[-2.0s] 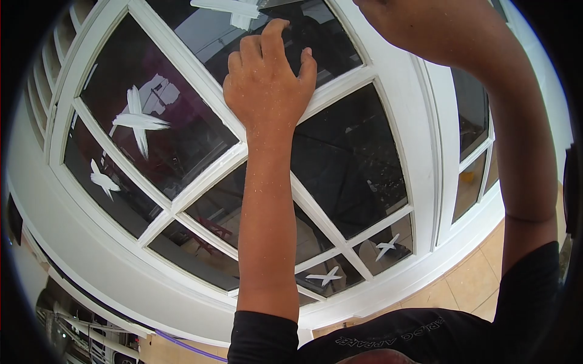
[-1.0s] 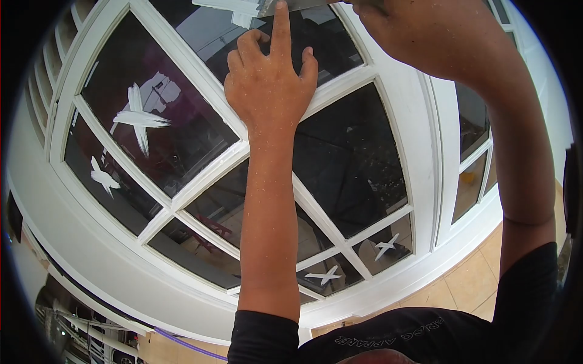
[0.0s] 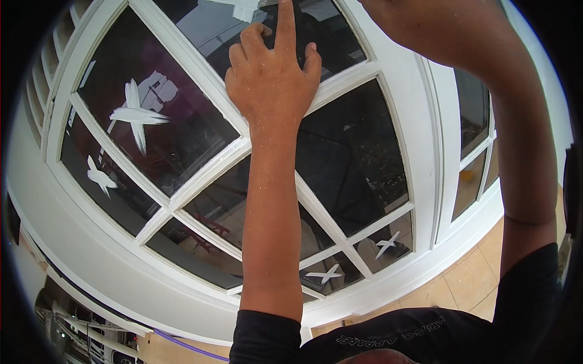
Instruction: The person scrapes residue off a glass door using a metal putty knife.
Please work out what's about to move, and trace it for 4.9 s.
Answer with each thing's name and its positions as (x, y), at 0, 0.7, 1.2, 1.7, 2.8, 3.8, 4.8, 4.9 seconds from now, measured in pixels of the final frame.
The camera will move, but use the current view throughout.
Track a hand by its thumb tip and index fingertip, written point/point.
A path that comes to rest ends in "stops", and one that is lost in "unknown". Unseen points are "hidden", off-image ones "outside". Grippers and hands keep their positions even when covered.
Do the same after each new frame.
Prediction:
metal putty knife: outside outside outside outside outside (294, 7) (306, 4) (294, 6)
left hand: (304, 52)/(285, 1) (303, 54)/(284, 2) (303, 54)/(279, 2) (305, 56)/(281, 4) (303, 56)/(272, 2) (304, 56)/(271, 6) (302, 54)/(272, 11) (303, 54)/(272, 10)
right hand: outside outside (390, 5)/(368, 5) (392, 2)/(358, 1) (386, 7)/(365, 6) (372, 2)/outside (365, 18)/(345, 8) (364, 15)/(345, 4)

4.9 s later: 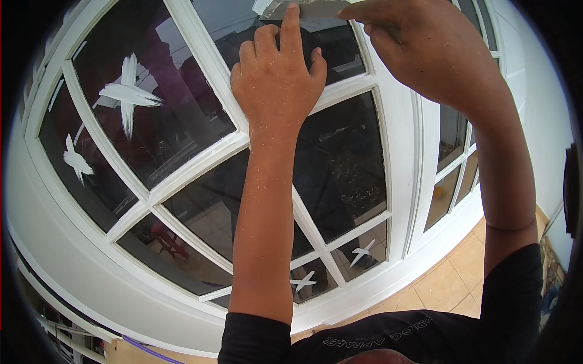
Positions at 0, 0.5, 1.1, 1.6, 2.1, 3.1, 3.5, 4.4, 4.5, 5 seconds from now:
metal putty knife: (330, 10) (339, 11) (330, 9) (329, 7) (329, 5) (316, 2) (319, 1) (483, 209) (481, 212) (460, 238)
left hand: (312, 57)/(296, 10) (312, 59)/(295, 8) (307, 57)/(292, 9) (304, 58)/(289, 11) (309, 52)/(292, 9) (305, 60)/(283, 6) (302, 52)/(278, 10) (304, 57)/(248, 42) (352, 72)/(303, 42) (413, 217)/(412, 219)
right hand: (392, 32)/(372, 19) (393, 34)/(373, 25) (384, 26)/(363, 14) (386, 29)/(368, 19) (387, 28)/(369, 18) (377, 20)/(357, 14) (380, 21)/(361, 13) (495, 229)/(491, 217) (493, 229)/(489, 217) (473, 252)/(471, 239)

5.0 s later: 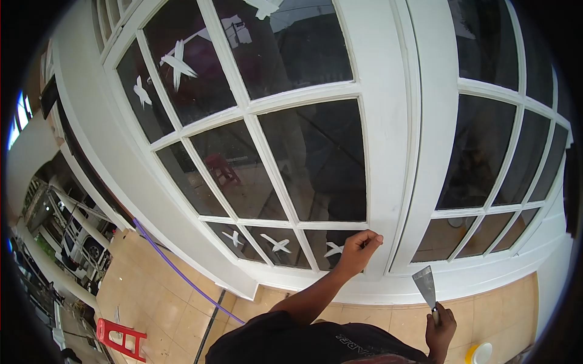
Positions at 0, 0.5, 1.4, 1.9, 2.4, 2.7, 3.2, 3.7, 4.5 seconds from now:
metal putty knife: (429, 295) (431, 308) (395, 316) (368, 319) (340, 320) (343, 328) (355, 312) (362, 288) (298, 286)
small brown piece of sandpaper: hidden hidden (305, 296) (265, 295) (257, 286) (257, 287) hidden hidden (258, 286)
left hand: (382, 240)/(382, 241) (400, 259)/(404, 250) (299, 282)/(297, 270) (261, 281)/(263, 271) (252, 273)/(256, 265) (254, 276)/(259, 266) (302, 279)/(304, 275) (333, 276)/(325, 285) (263, 268)/(268, 273)
right hand: (431, 318)/(438, 303) (431, 327)/(438, 316) (398, 326)/(401, 328) (362, 341)/(369, 341) (341, 332)/(348, 332) (343, 339)/(350, 339) (358, 320)/(364, 323) (363, 304)/(370, 292) (306, 301)/(309, 290)

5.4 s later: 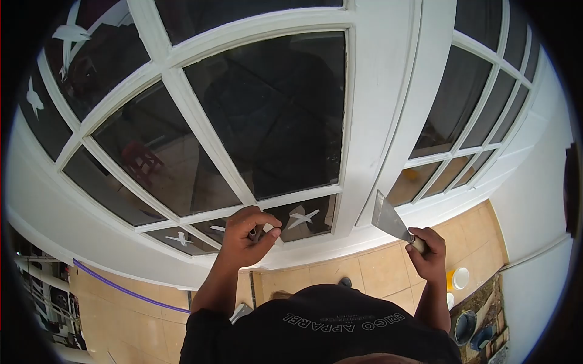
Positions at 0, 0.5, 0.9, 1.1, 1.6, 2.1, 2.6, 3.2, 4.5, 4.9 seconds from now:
metal putty knife: (399, 227) (472, 45) hidden hidden hidden hidden outside hidden hidden hidden
left hand: (279, 232)/(277, 226) (235, 38)/(224, 12) outside outside outside outside outside outside outside unknown
right hand: (408, 247)/(411, 229) (518, 144)/(522, 85) unknown

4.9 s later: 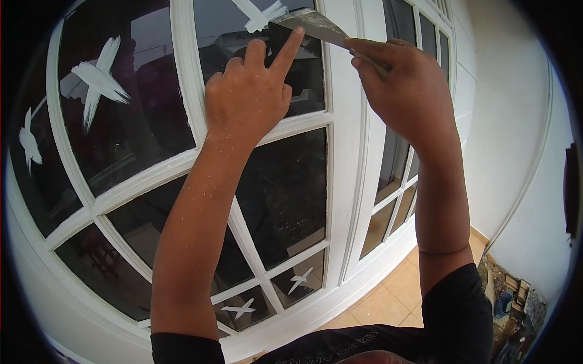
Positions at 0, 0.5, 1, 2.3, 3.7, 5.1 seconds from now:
metal putty knife: (333, 35) (341, 39) (354, 41) (349, 40) (320, 25) (313, 9)
left hand: (276, 83)/(301, 36) (274, 78)/(295, 33) (277, 73)/(292, 31) (276, 75)/(283, 30) (281, 75)/(298, 31) (278, 74)/(295, 32)
right hand: (367, 63)/(358, 49) (375, 68)/(365, 55) (376, 57)/(368, 45) (383, 65)/(362, 55) (385, 48)/(373, 43) (386, 36)/(373, 29)

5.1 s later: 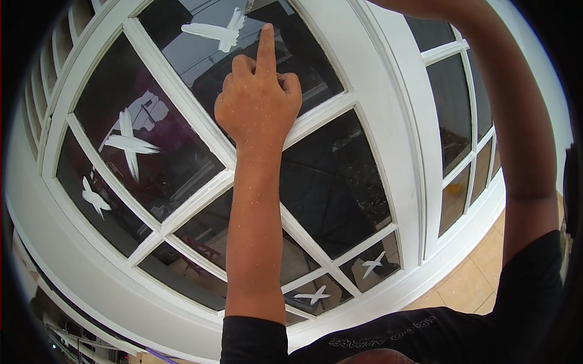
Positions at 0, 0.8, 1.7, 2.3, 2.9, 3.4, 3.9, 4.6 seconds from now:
metal putty knife: (255, 4) (254, 1) outside (267, 3) (252, 5) (260, 7) (265, 5) (268, 7)

